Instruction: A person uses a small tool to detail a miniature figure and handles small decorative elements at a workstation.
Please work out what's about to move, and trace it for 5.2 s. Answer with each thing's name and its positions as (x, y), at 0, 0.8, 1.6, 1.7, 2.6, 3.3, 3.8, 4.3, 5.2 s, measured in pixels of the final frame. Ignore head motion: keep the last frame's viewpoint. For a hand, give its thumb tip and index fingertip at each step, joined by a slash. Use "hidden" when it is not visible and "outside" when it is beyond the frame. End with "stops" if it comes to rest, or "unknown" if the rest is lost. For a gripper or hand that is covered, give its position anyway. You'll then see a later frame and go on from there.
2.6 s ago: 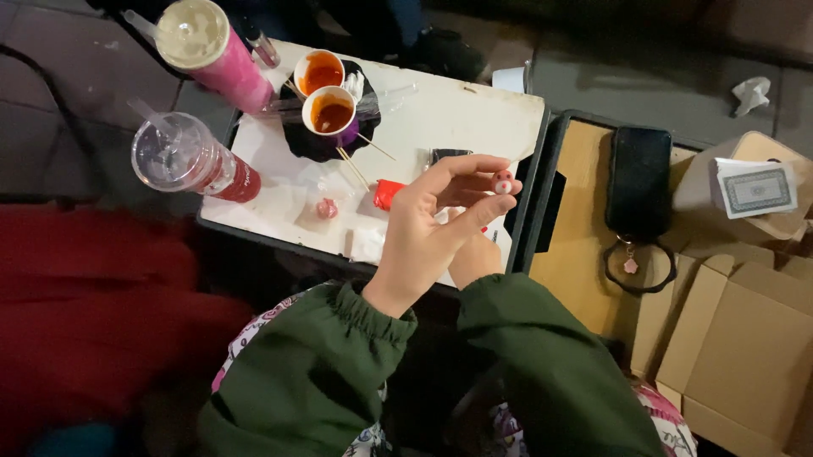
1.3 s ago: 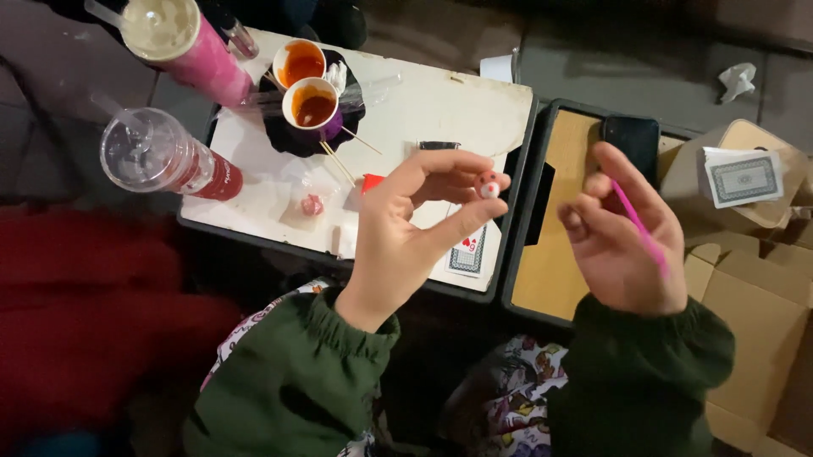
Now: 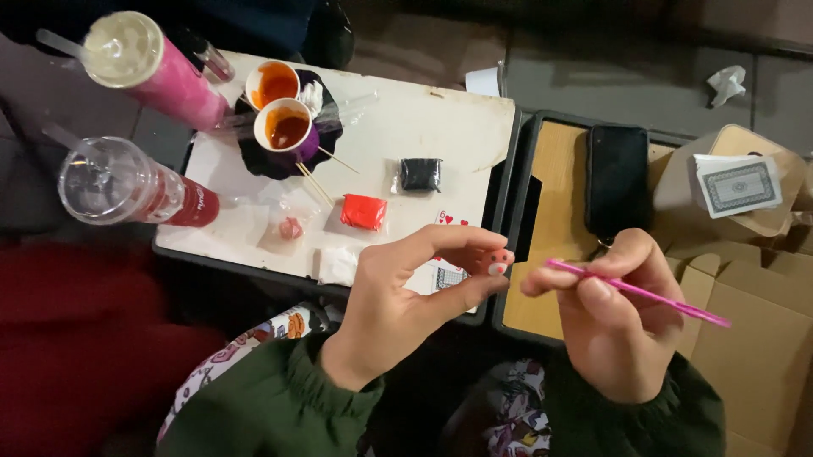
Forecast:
small clay figure with red and white face: (497, 263) (484, 275) (485, 275) (486, 276) (486, 275) (486, 275) (487, 275) (486, 272) (479, 247)
pink plastic sculpting tool: (638, 292) (579, 296) (581, 293) (582, 294) (578, 288) (579, 292) (579, 293) (578, 287) (564, 263)
left hand: (500, 284)/(501, 243) (488, 295)/(492, 255) (493, 299)/(493, 255) (493, 298)/(494, 256) (494, 294)/(492, 259) (491, 296)/(489, 256) (493, 295)/(488, 258) (491, 295)/(488, 257) (482, 267)/(482, 232)
right hand: (587, 283)/(596, 278) (540, 293)/(539, 292) (543, 290)/(542, 292) (543, 290)/(539, 291) (543, 282)/(540, 288) (539, 288)/(538, 287) (537, 287)/(536, 286) (539, 280)/(538, 283) (526, 251)/(528, 257)

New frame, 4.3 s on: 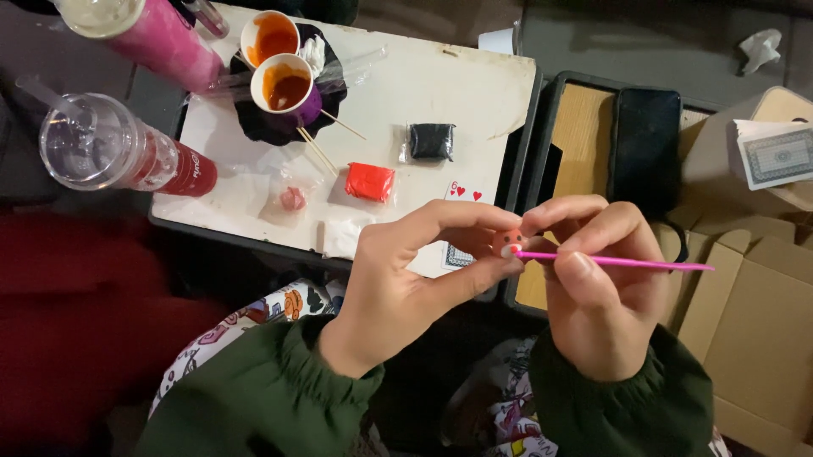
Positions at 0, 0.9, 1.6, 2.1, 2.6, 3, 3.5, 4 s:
small clay figure with red and white face: (509, 244) (499, 217) (501, 219) stops
pink plastic sculpting tool: (614, 261) (596, 235) (597, 239) (600, 244) stops
left hand: (514, 270)/(512, 226) (502, 239)/(504, 200) (505, 239)/(507, 202) (508, 245)/(508, 204) (507, 241)/(507, 204) (509, 243)/(509, 204) stops
right hand: (568, 253)/(566, 257) (553, 221)/(553, 228) (557, 226)/(554, 229) stops

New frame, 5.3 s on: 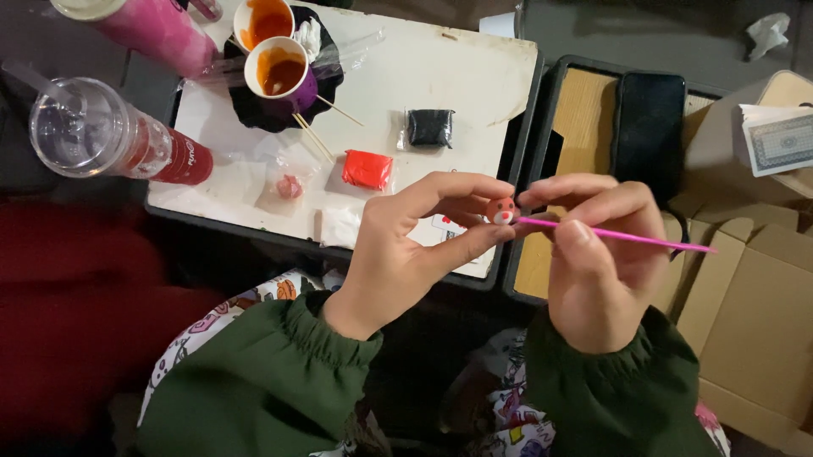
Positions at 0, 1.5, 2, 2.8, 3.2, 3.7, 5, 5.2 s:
pink plastic sculpting tool: (616, 235) (605, 242) (609, 239) (606, 237) (604, 240) (605, 242) (639, 221) (634, 217)
left hand: (510, 235)/(508, 192) (509, 234)/(508, 190) (507, 234)/(508, 191) (507, 236)/(509, 191) (511, 238)/(508, 193) (509, 238)/(508, 192) (509, 239)/(489, 204) (509, 243)/(499, 202)
right hand: (571, 222)/(569, 224) (550, 229)/(554, 230) (557, 227)/(560, 227) (555, 226)/(558, 225) (550, 226)/(555, 226) (549, 229)/(556, 230) (596, 201)/(594, 204) (591, 198)/(590, 198)

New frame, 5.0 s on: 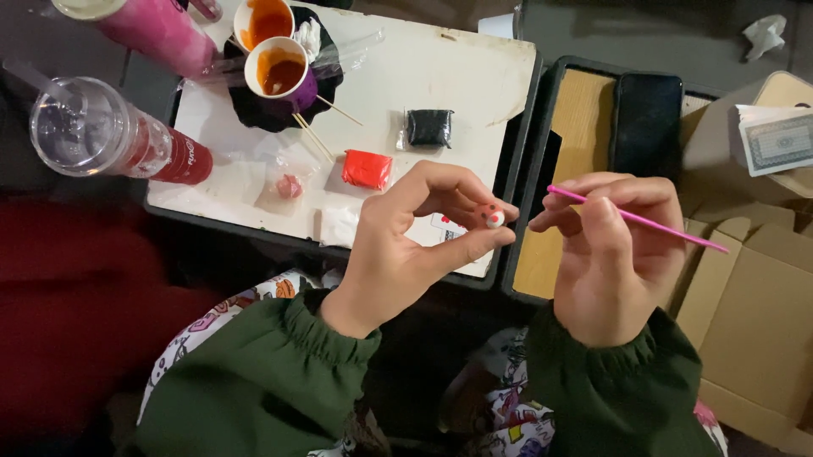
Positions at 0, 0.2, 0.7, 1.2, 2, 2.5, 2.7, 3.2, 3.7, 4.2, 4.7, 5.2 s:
pink plastic sculpting tool: (638, 220) (633, 215) (616, 236) (612, 236) (615, 236) (612, 237) (610, 237) (610, 237) (616, 237) (611, 238) (627, 228) (583, 246)
left hand: (509, 237)/(489, 202) (509, 241)/(499, 200) (508, 238)/(509, 193) (508, 239)/(509, 195) (508, 238)/(509, 192) (507, 239)/(513, 194) (508, 240)/(514, 197) (509, 240)/(513, 196) (508, 241)/(510, 193) (504, 240)/(508, 194) (505, 235)/(487, 192) (503, 242)/(499, 203)
right hand: (595, 199)/(593, 203) (590, 197)/(590, 196) (571, 220)/(567, 220) (563, 221)/(562, 218) (570, 220)/(565, 220) (567, 222)/(563, 221) (564, 222)/(563, 222) (565, 222)/(563, 222) (570, 224)/(566, 224) (562, 222)/(563, 223) (598, 200)/(564, 175) (519, 221)/(528, 213)

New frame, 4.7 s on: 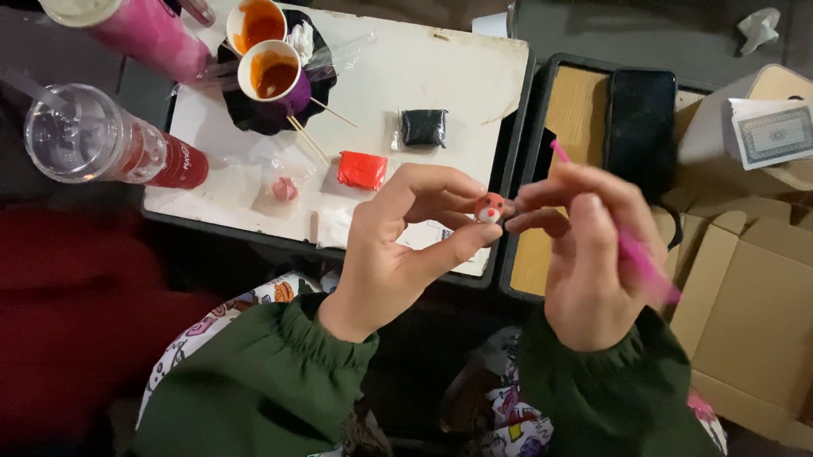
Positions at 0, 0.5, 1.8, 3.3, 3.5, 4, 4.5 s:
small clay figure with red and white face: (490, 208) (493, 220) (486, 203) (475, 220) stops
pink plastic sculpting tool: (616, 225) (573, 244) (628, 268) (591, 260) stops
left hand: (494, 234)/(476, 192) (493, 241)/(489, 203) (488, 228)/(479, 172) (490, 251)/(498, 203) (491, 252)/(499, 206) stops
right hand: (587, 198)/(553, 173) (510, 220)/(518, 212) (604, 241)/(554, 204) (544, 240)/(550, 236) stops

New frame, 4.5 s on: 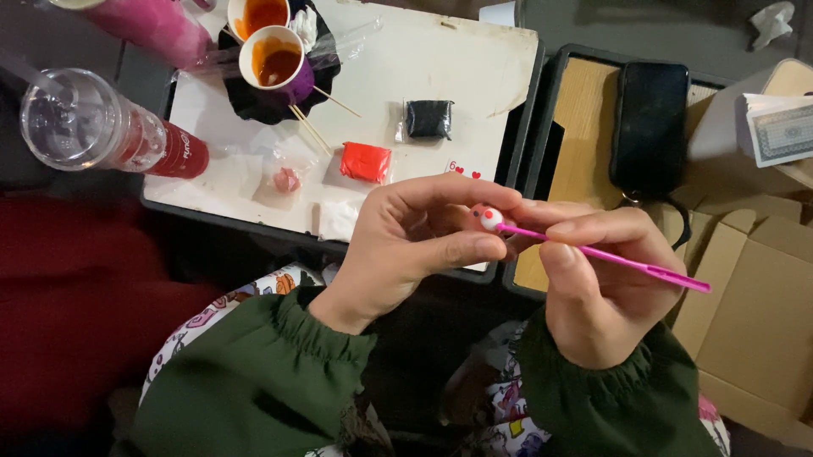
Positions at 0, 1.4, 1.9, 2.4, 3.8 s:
small clay figure with red and white face: (488, 217) (489, 222) (489, 225) (492, 217) (507, 201)
pink plastic sculpting tool: (603, 256) (604, 257) (605, 252) (600, 237) (624, 225)
left hand: (502, 250)/(515, 204) (501, 258)/(514, 208) (504, 259)/(516, 207) (503, 247)/(520, 185) (498, 219)/(506, 181)
right hand: (556, 236)/(557, 232) (558, 246)/(557, 239) (563, 240)/(561, 235) (561, 234)/(557, 227) (581, 211)/(581, 208)

